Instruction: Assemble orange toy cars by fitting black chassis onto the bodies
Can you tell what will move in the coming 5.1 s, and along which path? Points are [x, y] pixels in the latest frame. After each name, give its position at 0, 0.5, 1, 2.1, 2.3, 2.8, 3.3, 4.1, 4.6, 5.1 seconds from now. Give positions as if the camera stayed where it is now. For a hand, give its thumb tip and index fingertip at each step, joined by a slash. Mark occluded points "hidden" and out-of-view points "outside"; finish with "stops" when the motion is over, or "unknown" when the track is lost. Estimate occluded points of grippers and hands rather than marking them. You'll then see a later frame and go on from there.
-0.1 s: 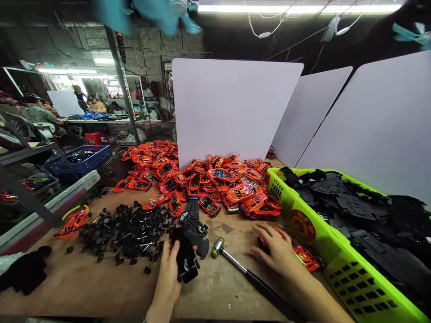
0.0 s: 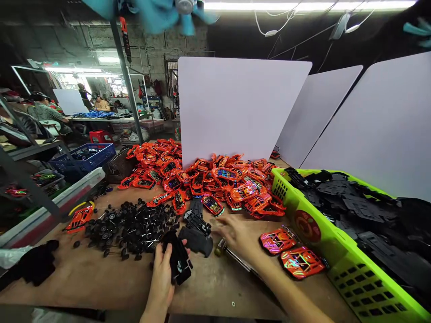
black car chassis: [176, 257] [162, 254] [188, 258] [197, 247] [200, 252] [204, 253] [210, 257] [231, 284] [229, 273] [225, 274]
orange toy car body: [212, 205] [212, 205] [212, 205] [224, 221] [221, 216] [214, 245] [218, 246] [226, 277] [230, 282] [220, 280]
metal axle with black wheels: hidden [167, 218] [189, 238] [194, 234] [196, 236] hidden hidden hidden hidden hidden
left hand: [176, 240]/[172, 237] [165, 243]/[158, 234] [183, 237]/[186, 234] [187, 232]/[198, 227] [189, 235]/[202, 230] [189, 237]/[202, 228] [196, 236]/[213, 228] [222, 253]/[219, 245] [239, 272]/[232, 258] [222, 277]/[220, 274]
right hand: [220, 228]/[216, 222] [171, 226]/[166, 220] [199, 243]/[192, 239] [229, 222]/[229, 215] [223, 226]/[223, 216] [211, 254]/[210, 231] [213, 257]/[214, 233] [227, 254]/[227, 245] [243, 267]/[233, 257] [226, 276]/[222, 256]

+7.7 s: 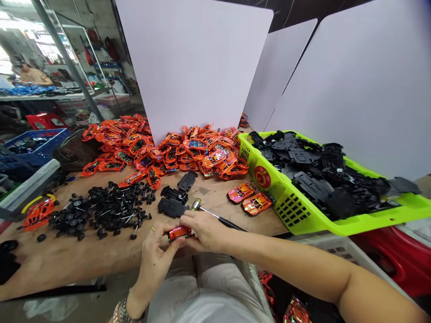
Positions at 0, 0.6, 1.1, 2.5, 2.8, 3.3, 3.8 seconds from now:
black car chassis: [179, 233] [190, 231] [198, 226] [204, 218] [202, 222] [196, 217] [194, 219]
orange toy car body: [179, 233] [193, 238] [199, 232] [205, 223] [203, 228] [197, 220] [195, 223]
small hammer with black handle: [220, 218] [220, 218] [232, 216] [227, 218] [223, 210] [234, 216] [234, 216]
left hand: [182, 236]/[177, 234] [193, 239]/[190, 225] [196, 236]/[197, 224] [202, 228]/[203, 218] [198, 226]/[200, 220] [194, 216]/[193, 217] [195, 220]/[193, 217]
right hand: [181, 241]/[184, 235] [205, 237]/[196, 226] [229, 223]/[218, 213] [229, 221]/[221, 206] [221, 211]/[214, 199] [199, 218]/[197, 209] [199, 217]/[196, 216]

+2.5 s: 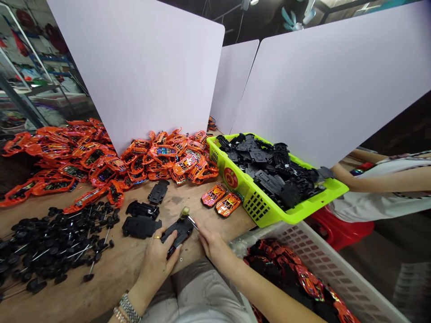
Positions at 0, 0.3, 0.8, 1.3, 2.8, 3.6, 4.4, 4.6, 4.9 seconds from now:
black car chassis: [177, 233] [175, 239] [168, 234] [166, 238] [170, 245] [173, 243] [167, 236] stops
orange toy car body: [178, 239] [177, 244] [169, 239] [166, 243] [174, 253] [178, 247] [169, 240] [170, 237] [167, 242]
small hammer with black handle: [199, 230] [196, 220] [204, 224] stops
left hand: [176, 245]/[176, 233] [171, 244]/[173, 237] [165, 235]/[165, 235] [166, 239]/[164, 235] [172, 247]/[167, 242] [169, 247]/[164, 243] [167, 234]/[164, 233] [165, 235]/[162, 235] [163, 233]/[159, 233]
right hand: [203, 231]/[194, 216] [195, 221]/[187, 209] [171, 235]/[168, 226] [171, 235]/[167, 234] [177, 240]/[173, 240] [169, 242]/[168, 243] [177, 227]/[173, 228] [170, 239]/[167, 233] [167, 236]/[164, 233]

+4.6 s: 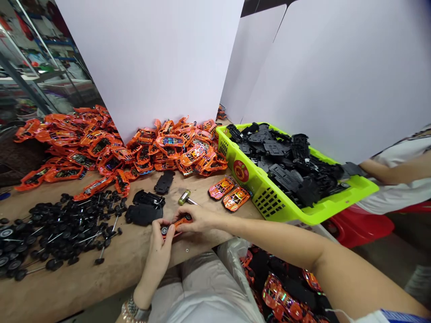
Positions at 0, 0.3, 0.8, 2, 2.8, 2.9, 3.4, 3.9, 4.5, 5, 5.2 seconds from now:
black car chassis: [174, 223] [173, 224] [175, 221] [169, 240] [190, 227] [201, 212] hidden hidden hidden hidden hidden
orange toy car body: [176, 226] [173, 229] [176, 225] [167, 233] [186, 221] [197, 207] [231, 184] stops
black car chassis: [164, 182] [164, 182] [164, 182] [164, 182] [164, 182] [164, 182] [165, 181] [106, 190] [86, 238] [87, 240] [90, 237]
left hand: [171, 225]/[168, 225] [169, 223]/[165, 222] [171, 224]/[170, 223] [166, 248]/[164, 236] [185, 228]/[181, 225] [199, 217]/[193, 213] [172, 186]/[166, 179] [115, 190]/[109, 180] [74, 231]/[79, 224] [66, 229]/[87, 220] [60, 227]/[87, 217]
right hand: [177, 230]/[173, 224] [174, 227]/[171, 223] [177, 230]/[174, 220] [180, 234]/[177, 221] [197, 213]/[195, 202] [205, 201]/[206, 189] [214, 180]/[210, 169] [136, 214]/[131, 213] [118, 209]/[119, 206] [117, 204]/[115, 204] [112, 207]/[112, 207]

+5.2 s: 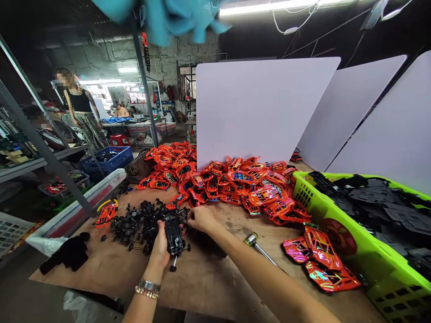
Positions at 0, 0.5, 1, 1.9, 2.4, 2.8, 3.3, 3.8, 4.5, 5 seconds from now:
black car chassis: [174, 236] [183, 238] [205, 253] [190, 253] [208, 267] [220, 268] [228, 263] [232, 264] [257, 308] [261, 272]
orange toy car body: hidden hidden hidden [198, 192] [236, 247] [236, 262] [238, 256] [242, 263] [257, 300] [265, 282]
metal axle with black wheels: [187, 216] [180, 218] [205, 236] [187, 237] [203, 249] hidden hidden hidden hidden hidden
left hand: [163, 219]/[176, 219] [182, 222]/[179, 217] [200, 231]/[199, 225] [179, 237]/[190, 230] [196, 248]/[205, 240] [203, 250]/[215, 240] [213, 249]/[220, 236] unknown
right hand: [191, 218]/[190, 218] [191, 216]/[187, 215] [212, 236]/[211, 234] [200, 188]/[199, 184] [237, 255]/[235, 234] [238, 278]/[235, 249] [239, 273]/[237, 246] [244, 284]/[238, 252] [252, 269]/[247, 260] [267, 276]/[259, 266]

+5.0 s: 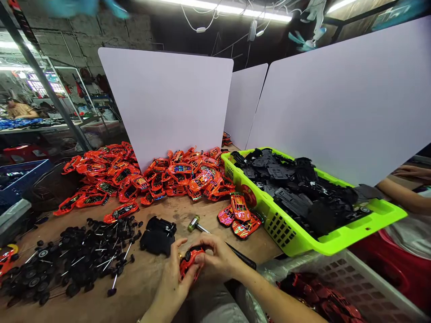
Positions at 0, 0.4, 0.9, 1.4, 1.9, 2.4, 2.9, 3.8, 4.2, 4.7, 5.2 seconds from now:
small hammer with black handle: [223, 243] [223, 243] [223, 243] [223, 243] [223, 243] [223, 243] [223, 243] [223, 243] [214, 239] [225, 253] [231, 266]
black car chassis: [189, 256] [185, 256] [185, 258] [178, 261] [182, 261] [184, 262] [180, 269] [180, 267] [193, 259] [190, 257] [190, 256]
orange toy car body: [191, 263] [185, 261] [185, 262] [178, 254] [183, 266] [183, 267] [181, 263] [186, 276] [194, 267] [192, 262] [191, 260]
left hand: [196, 261]/[187, 241] [185, 261]/[182, 260] [185, 259]/[185, 263] [178, 265]/[169, 253] [182, 267]/[184, 260] [181, 268]/[182, 263] [181, 270]/[176, 251] [183, 279]/[179, 259] [189, 270]/[188, 255] [191, 265]/[190, 253] [191, 262]/[188, 250]
right hand: [192, 257]/[190, 250] [190, 258]/[188, 245] [186, 259]/[186, 253] [194, 251]/[184, 248] [186, 264]/[181, 246] [185, 262]/[186, 257] [194, 264]/[186, 256] [189, 272]/[184, 263] [216, 243]/[207, 230] [222, 256]/[212, 235] [226, 266]/[215, 247]

